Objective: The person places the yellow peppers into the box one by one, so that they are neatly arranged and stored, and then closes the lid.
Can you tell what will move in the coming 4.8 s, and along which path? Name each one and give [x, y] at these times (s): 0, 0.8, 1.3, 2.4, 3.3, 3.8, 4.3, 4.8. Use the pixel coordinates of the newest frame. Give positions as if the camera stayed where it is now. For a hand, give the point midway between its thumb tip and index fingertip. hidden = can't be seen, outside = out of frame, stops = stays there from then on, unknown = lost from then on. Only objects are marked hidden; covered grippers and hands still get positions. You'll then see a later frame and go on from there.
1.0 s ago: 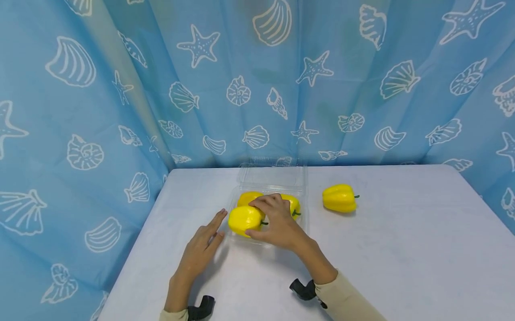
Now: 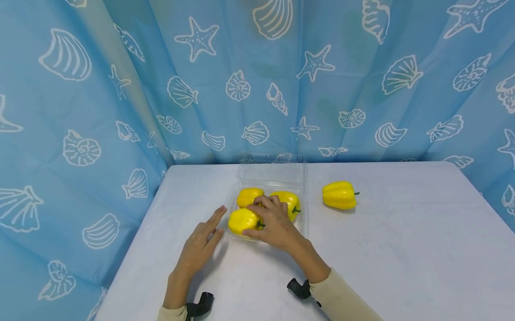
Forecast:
right hand: [249, 218] [264, 204] [286, 194] [340, 181] [345, 187] [345, 189] [346, 186] [339, 184]

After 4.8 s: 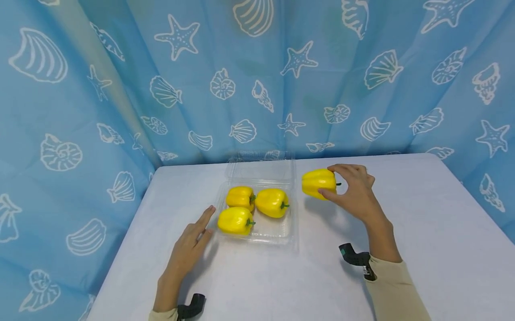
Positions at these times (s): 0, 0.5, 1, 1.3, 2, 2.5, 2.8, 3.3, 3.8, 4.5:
yellow bell pepper: [319, 184] [311, 186] [302, 189] [297, 192] [285, 200] [273, 210] [268, 215] [268, 220] stops
right hand: [325, 179] [317, 181] [308, 185] [304, 188] [291, 196] [280, 204] [275, 210] stops

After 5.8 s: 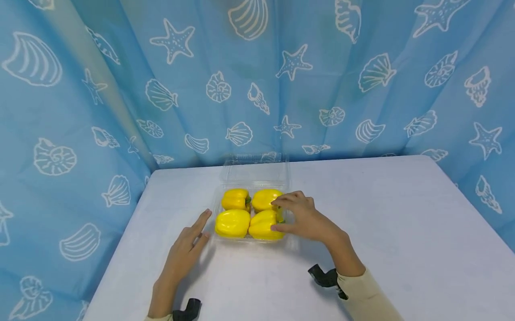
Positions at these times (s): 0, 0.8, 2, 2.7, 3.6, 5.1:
right hand: [274, 214] [298, 178] [290, 174] [291, 172] [293, 181] [295, 192]

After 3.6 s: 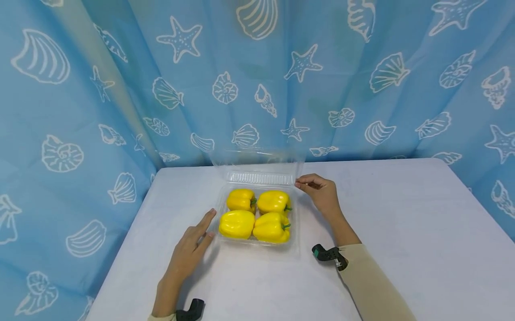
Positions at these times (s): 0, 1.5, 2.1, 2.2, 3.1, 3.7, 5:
left hand: [220, 220] [218, 220] [212, 215] [215, 216] [219, 219] [218, 218] [219, 231]
right hand: [300, 182] [302, 193] [301, 197] [301, 197] [299, 239] [297, 243] [297, 224]

